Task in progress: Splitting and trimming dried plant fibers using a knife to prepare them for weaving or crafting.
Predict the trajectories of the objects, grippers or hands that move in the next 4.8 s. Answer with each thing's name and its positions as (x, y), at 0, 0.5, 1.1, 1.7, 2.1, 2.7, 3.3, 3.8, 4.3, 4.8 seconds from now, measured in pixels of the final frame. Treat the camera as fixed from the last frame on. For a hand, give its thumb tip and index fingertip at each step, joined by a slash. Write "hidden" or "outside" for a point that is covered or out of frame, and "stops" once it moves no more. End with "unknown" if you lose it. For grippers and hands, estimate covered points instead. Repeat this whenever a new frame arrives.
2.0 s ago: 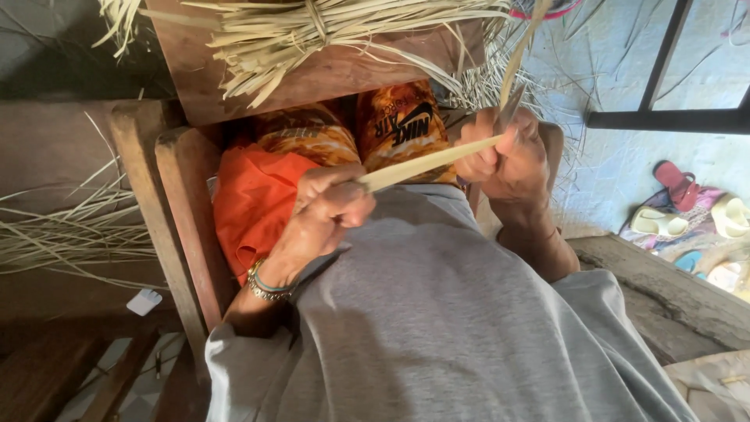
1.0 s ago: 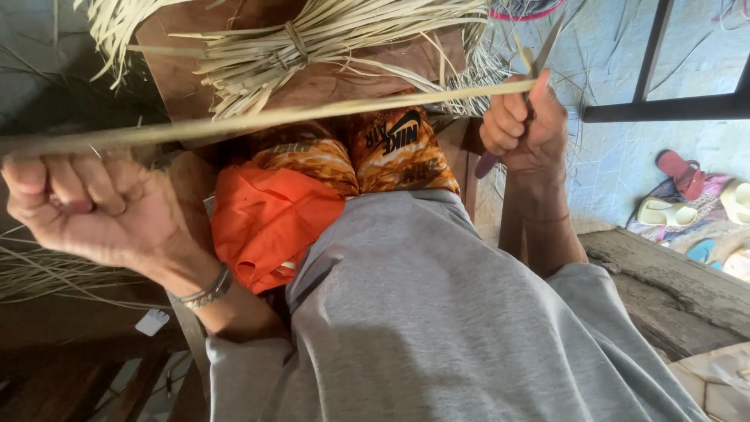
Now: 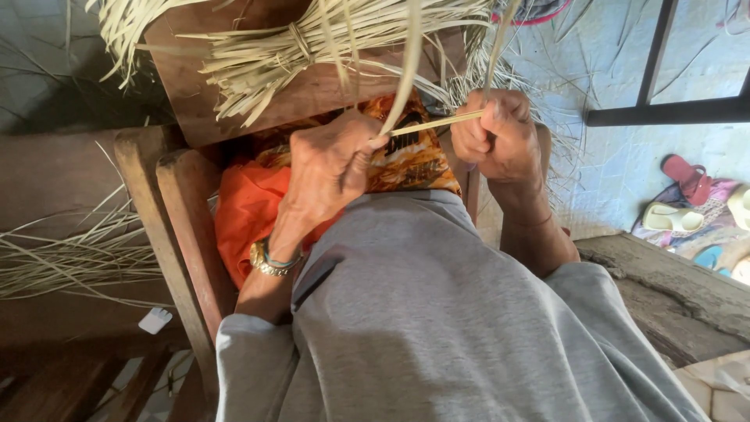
knife with purple handle: (486, 100) (525, 83) (545, 64) (516, 74) (495, 81) (605, 67) (550, 89) (530, 89) (507, 90) (578, 62)
dried fiber strip: (410, 127) (342, 129) (285, 60) (448, 86) (430, 99) (388, 114) (381, 72) (414, 89) (400, 87) (419, 97)
left hand: (375, 140)/(383, 148) (295, 137)/(292, 157) (293, 101)/(311, 97) (447, 104)/(428, 122) (427, 115)/(431, 133) (378, 121)/(384, 135) (392, 103)/(399, 94) (422, 118)/(429, 103) (407, 109)/(418, 92) (418, 125)/(412, 139)
right hand: (488, 102)/(481, 137) (535, 84)/(517, 123) (528, 75)/(525, 112) (472, 92)/(471, 131) (497, 93)/(493, 128) (626, 48)/(600, 89) (512, 87)/(498, 101) (444, 84)/(437, 92) (451, 85)/(449, 105) (530, 42)/(546, 68)

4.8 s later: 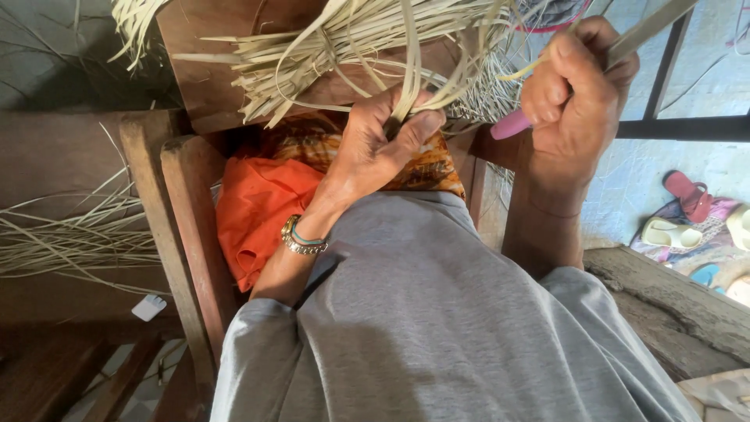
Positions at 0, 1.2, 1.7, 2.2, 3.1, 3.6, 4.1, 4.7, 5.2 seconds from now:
knife with purple handle: (604, 61) (731, 186) hidden hidden (430, 99) (459, 110) (512, 83) (570, 62) (591, 60)
dried fiber strip: (439, 88) (582, 134) hidden hidden hidden hidden hidden hidden hidden
dried fiber strip: hidden hidden hidden (333, 30) (463, 54) (470, 80) (448, 109) (416, 94) (361, 80)
left hand: (438, 115)/(430, 129) (407, 145)/(438, 155) (344, 88)/(359, 69) (283, 92)/(301, 67) (410, 115)/(421, 122) (419, 133)/(425, 157) (344, 142)/(348, 157) (229, 141)/(226, 142) (77, 124)/(88, 131)
right hand: (556, 38)/(570, 65) (745, 153)/(741, 161) unknown

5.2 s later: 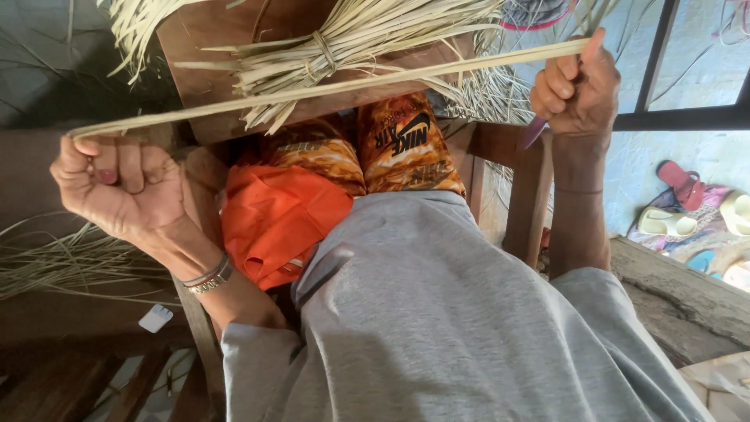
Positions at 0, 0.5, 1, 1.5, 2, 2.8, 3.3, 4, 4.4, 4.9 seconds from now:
knife with purple handle: (577, 56) (479, 75) (489, 82) (539, 59) (576, 33) (677, 48) (697, 140) (574, 28) (415, 123) (387, 110)
dried fiber strip: (352, 86) (404, 79) (431, 104) (382, 111) (321, 109) (91, 141) (559, 156) hidden hidden hidden
dried fiber strip: hidden hidden hidden hidden hidden hidden hidden (343, 36) (379, 62) (388, 60)
left hand: (69, 142)/(81, 149) (462, 101)/(460, 60) (442, 109)/(440, 121) (334, 123)/(340, 134) (214, 139)/(218, 148) (249, 149)/(208, 122) (435, 174)/(455, 186) (335, 83)/(360, 101) (366, 114)/(380, 125) (369, 129)/(367, 141)
right hand: (605, 32)/(570, 74) (481, 76)/(472, 105) (494, 88)/(486, 121) (555, 53)/(532, 95) (603, 17)/(571, 62) (733, 17)/(667, 31) outside (564, 48)/(560, 43) (394, 115)/(401, 133) (372, 102)/(388, 130)

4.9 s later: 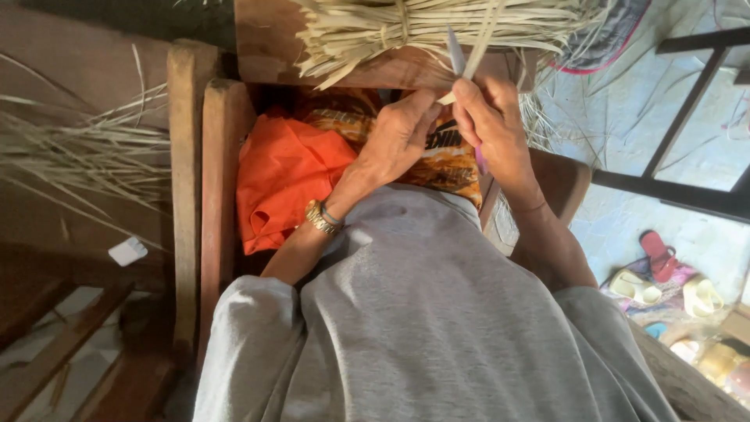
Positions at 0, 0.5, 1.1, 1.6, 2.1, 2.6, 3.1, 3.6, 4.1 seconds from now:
knife with purple handle: (466, 96) (410, 155) (364, 204) (352, 208) (346, 182) (360, 173) (384, 179) (392, 171) (379, 199)
dried fiber strip: (480, 47) (466, 99) (347, 142) (328, 158) (317, 130) (343, 106) (367, 93) (381, 104) (369, 116)
short fiber offcut: hidden (379, 68) (289, 175) (261, 179) (278, 199) (298, 155) hidden hidden hidden
orange cloth bag: (287, 176) (287, 176) (287, 176) (287, 176) (287, 176) (279, 160) (277, 168) (285, 165) (285, 164)
left hand: (431, 113)/(425, 124) (357, 109)/(364, 94) (300, 213)/(271, 190) (255, 193)/(248, 197) (280, 220)/(259, 217) (292, 181)/(284, 168) (302, 197)/(291, 189) (275, 192)/(289, 195) (347, 104)/(358, 118)
right hand: (455, 83)/(459, 117) (443, 190)/(454, 209) (339, 219)/(350, 210) (332, 234)/(362, 219) (327, 194)/(346, 180) (343, 182)/(367, 185) (366, 185)/(394, 191) (374, 183)/(382, 181) (367, 208)/(379, 199)

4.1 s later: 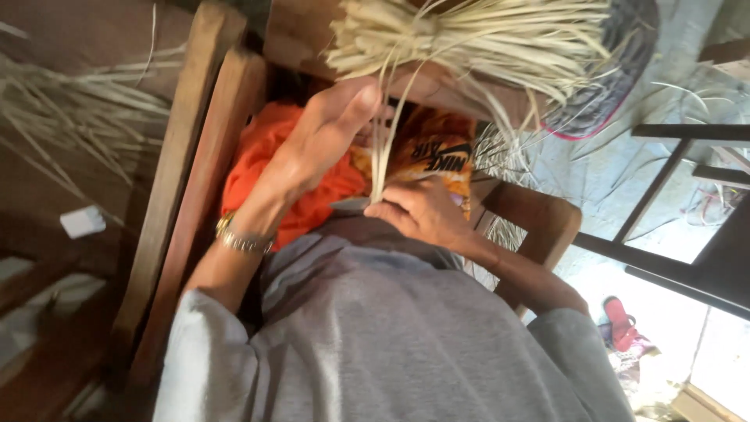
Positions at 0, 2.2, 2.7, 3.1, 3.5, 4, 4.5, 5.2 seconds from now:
knife with purple handle: (377, 206) (709, 45) (613, 91) (613, 91) (637, 95) (629, 87) (636, 83) (594, 96)
right hand: (364, 213)/(377, 207) outside (593, 79)/(577, 78) (589, 83)/(574, 87) (616, 81)/(601, 82) (607, 73)/(590, 77) (622, 63)/(597, 66) (579, 80)/(568, 88)

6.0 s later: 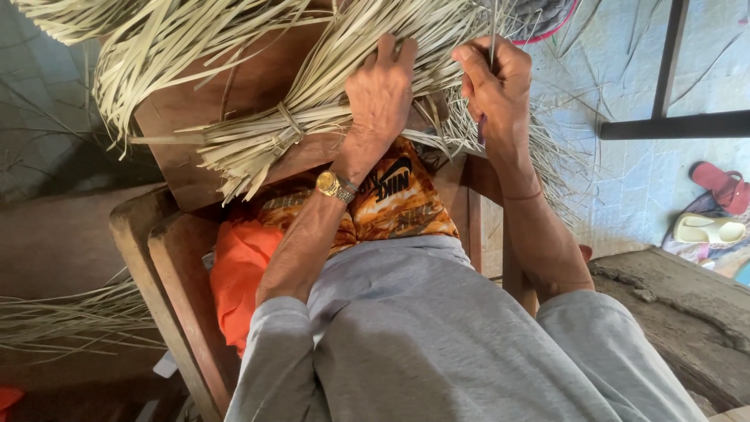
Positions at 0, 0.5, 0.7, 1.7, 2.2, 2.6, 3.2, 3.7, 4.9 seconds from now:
knife with purple handle: (490, 61) (493, 63) (498, 59) (483, 49) (477, 52) (487, 47) (506, 56) (489, 56) (538, 57)
left hand: (406, 45)/(405, 40) (412, 40)/(403, 42) (406, 40)/(405, 41) (428, 72)/(429, 71) (428, 65)/(428, 68) (423, 67)/(418, 72) (399, 64)/(402, 69) (399, 71)/(397, 80) (384, 86)/(375, 68)
right hand: (463, 50)/(455, 62) (465, 48)/(456, 61) (472, 47)/(462, 58) (451, 46)/(448, 57) (446, 48)/(448, 61) (449, 47)/(461, 56) (486, 37)/(482, 44) (469, 43)/(460, 50) (537, 19)/(518, 38)

